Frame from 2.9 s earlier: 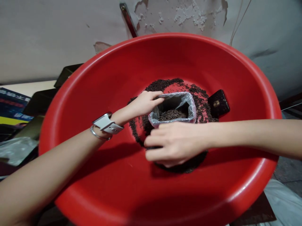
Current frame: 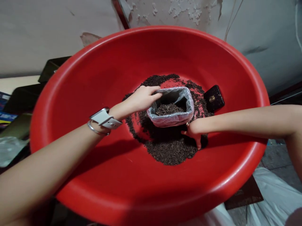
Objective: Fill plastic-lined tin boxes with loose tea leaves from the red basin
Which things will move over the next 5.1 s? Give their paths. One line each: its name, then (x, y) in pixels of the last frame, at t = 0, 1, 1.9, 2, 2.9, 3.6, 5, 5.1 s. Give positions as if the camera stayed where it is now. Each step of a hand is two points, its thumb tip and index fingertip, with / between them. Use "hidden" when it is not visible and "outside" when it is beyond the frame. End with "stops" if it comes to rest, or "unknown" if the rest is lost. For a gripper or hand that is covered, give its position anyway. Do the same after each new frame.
handful of loose tea leaves: (189, 139) (164, 88) (170, 87) (170, 88) (170, 108) (170, 108) (168, 83) (168, 83)
right hand: (199, 152)/(177, 135) (155, 97)/(148, 84) (159, 94)/(161, 91) (162, 95)/(161, 91) (159, 76)/(165, 82) (176, 159)/(165, 149) (157, 81)/(158, 82) (159, 81)/(158, 82)

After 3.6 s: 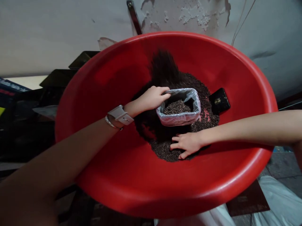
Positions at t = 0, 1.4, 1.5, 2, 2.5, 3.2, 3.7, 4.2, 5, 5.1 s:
handful of loose tea leaves: (177, 109) (177, 85) (177, 85) (175, 95) (175, 97) (182, 131) (185, 149) (184, 147) stops
left hand: (171, 95)/(172, 98) (170, 95)/(171, 95) (170, 95)/(170, 95) (171, 97)/(174, 92) (176, 97)/(181, 89) (172, 99)/(170, 96) (176, 96)/(172, 96) (163, 79)/(159, 88) (174, 90)/(179, 63) (177, 92)/(184, 64)
right hand: (180, 159)/(170, 149) (169, 83)/(169, 84) (170, 82)/(169, 83) (173, 93)/(166, 92) (172, 94)/(165, 95) (182, 158)/(174, 147) (177, 154)/(181, 150) (175, 154)/(178, 150) stops

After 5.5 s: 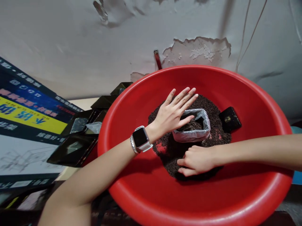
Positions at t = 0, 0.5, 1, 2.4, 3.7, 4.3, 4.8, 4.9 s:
handful of loose tea leaves: (188, 163) (189, 139) (192, 107) (186, 144) (186, 162) (191, 107) stops
left hand: (192, 117)/(199, 95) (191, 116)/(192, 98) (194, 121)/(194, 106) (187, 112)/(183, 94) (189, 115)/(188, 101) (183, 109)/(183, 117) (183, 110)/(180, 118) (183, 110)/(181, 118)
right hand: (180, 173)/(181, 167) (180, 139)/(184, 142) (189, 99)/(195, 109) (179, 148)/(180, 149) (175, 165)/(182, 164) (188, 97)/(190, 106) (187, 99)/(188, 104) (186, 100)/(187, 104)

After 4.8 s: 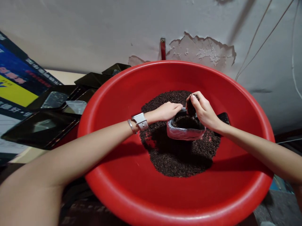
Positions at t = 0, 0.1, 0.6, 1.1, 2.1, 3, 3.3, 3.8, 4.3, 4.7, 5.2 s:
handful of loose tea leaves: (191, 105) (191, 105) (187, 121) hidden hidden (183, 169) (181, 170) (179, 137) (195, 100) (192, 106) (186, 123)
right hand: (191, 96)/(189, 101) (189, 97)/(188, 101) (187, 105)/(186, 107) (177, 135)/(177, 137) (178, 175)/(175, 157) (176, 179)/(179, 163) (173, 180)/(179, 173) (168, 146)/(174, 144) (186, 97)/(190, 103) (187, 96)/(188, 99) (187, 95)/(186, 102)

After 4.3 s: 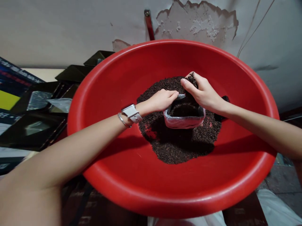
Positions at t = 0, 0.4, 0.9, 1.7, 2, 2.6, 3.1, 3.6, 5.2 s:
handful of loose tea leaves: (191, 83) (188, 90) (183, 111) (183, 111) (183, 111) (183, 111) (183, 111) (183, 111) hidden
left hand: (177, 94)/(174, 103) (177, 94)/(174, 103) (178, 93)/(175, 102) (177, 94)/(176, 101) (177, 94)/(176, 102) (183, 88)/(184, 88) (182, 91)/(184, 93) (177, 90)/(179, 94) (168, 95)/(171, 97)
right hand: (179, 80)/(185, 87) (181, 80)/(183, 83) (181, 78)/(181, 87) (179, 91)/(182, 86) (177, 96)/(182, 87) (186, 88)/(189, 78) (184, 91)/(189, 81) (182, 91)/(187, 81) (173, 160)/(161, 150)

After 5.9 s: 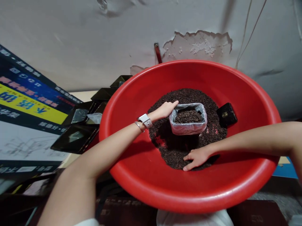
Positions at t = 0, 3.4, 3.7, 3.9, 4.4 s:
handful of loose tea leaves: hidden (175, 138) (186, 99) (186, 98) (187, 116)
left hand: (172, 107)/(177, 107) (172, 108)/(176, 107) (173, 108)/(176, 109) (173, 107)/(176, 108) (178, 102)/(178, 106)
right hand: (183, 172)/(184, 161) (173, 151)/(170, 139) (178, 109)/(178, 101) (179, 104)/(179, 99) (184, 100)/(182, 96)

